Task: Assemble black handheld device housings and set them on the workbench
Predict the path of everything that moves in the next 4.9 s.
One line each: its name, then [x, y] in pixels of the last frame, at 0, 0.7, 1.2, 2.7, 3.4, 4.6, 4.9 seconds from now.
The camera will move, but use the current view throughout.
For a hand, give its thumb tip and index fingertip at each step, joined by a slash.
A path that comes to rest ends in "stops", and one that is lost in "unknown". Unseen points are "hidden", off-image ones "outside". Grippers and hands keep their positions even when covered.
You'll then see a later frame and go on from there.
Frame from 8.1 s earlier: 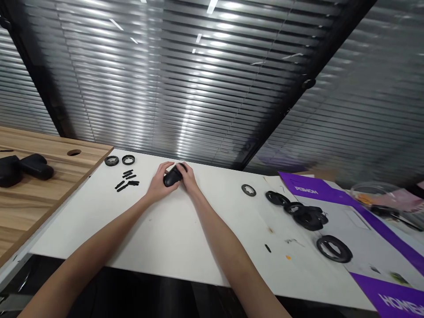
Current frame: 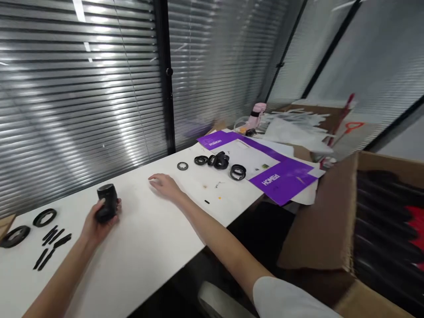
black handheld device housing: [107, 202] [103, 209] [100, 211] [120, 213] [120, 212] [112, 216] [106, 218]
black plastic ring: [200, 160] [202, 160] [201, 156] [138, 192] [138, 191] [138, 196] [135, 197]
left hand: [106, 200]/[113, 195] [118, 201]/[121, 196] [122, 200]/[121, 196] [132, 200]/[136, 189] [129, 196]/[135, 189] [124, 191]/[136, 205] [122, 192]/[134, 206]
right hand: [151, 182]/[148, 181] [196, 167]/[199, 160] [193, 157]/[193, 158] [140, 190]/[136, 191] [138, 185]/[132, 187] [138, 191]/[130, 193] [134, 194]/[130, 194]

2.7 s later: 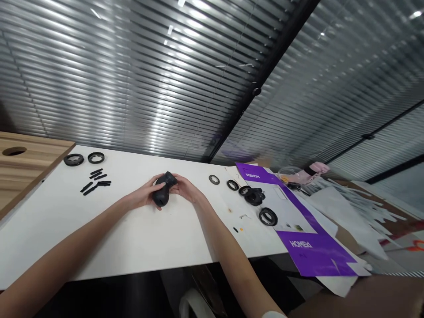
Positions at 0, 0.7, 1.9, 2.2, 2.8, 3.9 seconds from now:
black handheld device housing: [163, 190] [162, 189] [159, 189] [155, 187] [151, 185] [158, 194]
left hand: [166, 182]/[167, 174] [163, 177]/[165, 173] [160, 171]/[163, 187] [157, 170]/[161, 188] [154, 174]/[160, 183] [164, 182]/[166, 180]
right hand: [171, 177]/[166, 176] [172, 172]/[164, 171] [171, 178]/[162, 175] [168, 179]/[162, 176] [165, 177]/[159, 170] [173, 166]/[157, 177]

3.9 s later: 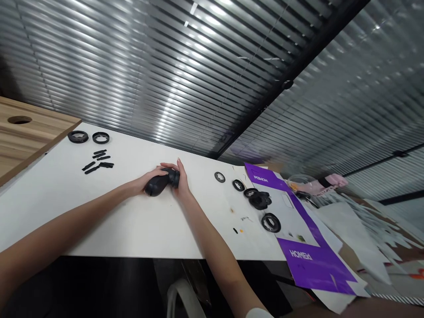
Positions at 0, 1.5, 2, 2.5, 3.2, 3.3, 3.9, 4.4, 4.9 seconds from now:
black handheld device housing: [160, 183] [159, 184] [157, 183] [155, 174] [156, 169] stops
black plastic ring: [175, 178] [172, 178] [169, 177] [168, 166] [171, 162] stops
left hand: [168, 172]/[170, 170] [166, 173]/[167, 173] [164, 171]/[167, 172] [164, 171]/[161, 157] [161, 162]/[161, 169] [163, 164]/[161, 169] [164, 168]/[161, 168] [159, 157]/[161, 173] [157, 155]/[162, 170]
right hand: [179, 157]/[162, 165] [173, 171]/[164, 173] [169, 169]/[159, 171] [169, 162]/[163, 169] [165, 169]/[170, 155] [166, 169]/[170, 157] [171, 163]/[170, 160] [171, 164]/[170, 161] [165, 168]/[169, 156]

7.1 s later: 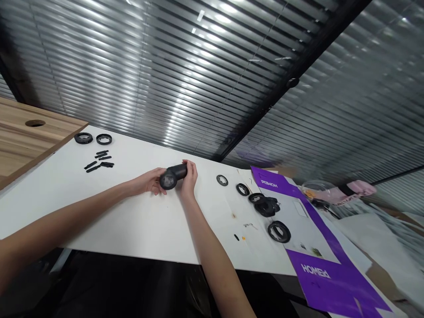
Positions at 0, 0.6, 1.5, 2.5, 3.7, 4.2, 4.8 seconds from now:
black handheld device housing: [174, 175] [176, 186] [175, 186] [172, 186] [163, 170] [161, 167] [160, 169]
black housing cover panel: hidden hidden hidden hidden [184, 168] [177, 162] [174, 165]
left hand: [166, 168]/[169, 174] [170, 202]/[177, 178] [171, 199]/[176, 181] [171, 188]/[173, 177] [160, 167]/[162, 172] [154, 162]/[161, 171] [156, 165]/[166, 174]
right hand: [189, 161]/[183, 163] [197, 164]/[184, 173] [202, 165]/[187, 175] [196, 162]/[183, 169] [193, 162]/[188, 160] [181, 162]/[181, 153] [176, 164]/[175, 158]

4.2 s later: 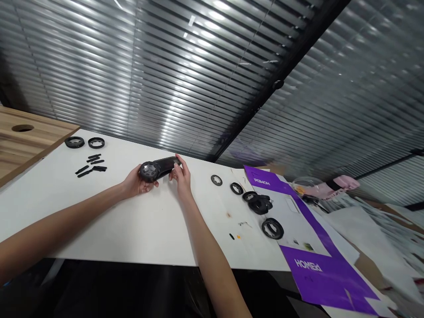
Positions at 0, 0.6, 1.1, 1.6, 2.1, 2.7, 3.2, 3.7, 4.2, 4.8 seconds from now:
black handheld device housing: [156, 169] [154, 171] [155, 172] [155, 172] [155, 173] [154, 173] [160, 176] [163, 178] stops
black housing cover panel: [171, 163] [168, 166] [168, 168] [165, 169] [164, 171] [163, 171] [169, 172] stops
left hand: [148, 164]/[155, 174] [150, 167]/[161, 176] [151, 171]/[154, 180] [138, 154]/[160, 174] [140, 155]/[161, 178] [139, 154]/[158, 175] [152, 161]/[164, 181] [156, 188]/[164, 171] [157, 194]/[164, 173] [157, 196]/[165, 170]
right hand: [175, 163]/[175, 154] [170, 165]/[169, 159] [168, 167]/[172, 165] [168, 164]/[166, 165] [167, 167]/[164, 168] [165, 167]/[161, 168] [175, 162]/[163, 162] [169, 164]/[164, 162] [164, 168]/[165, 168] [163, 172]/[165, 167]

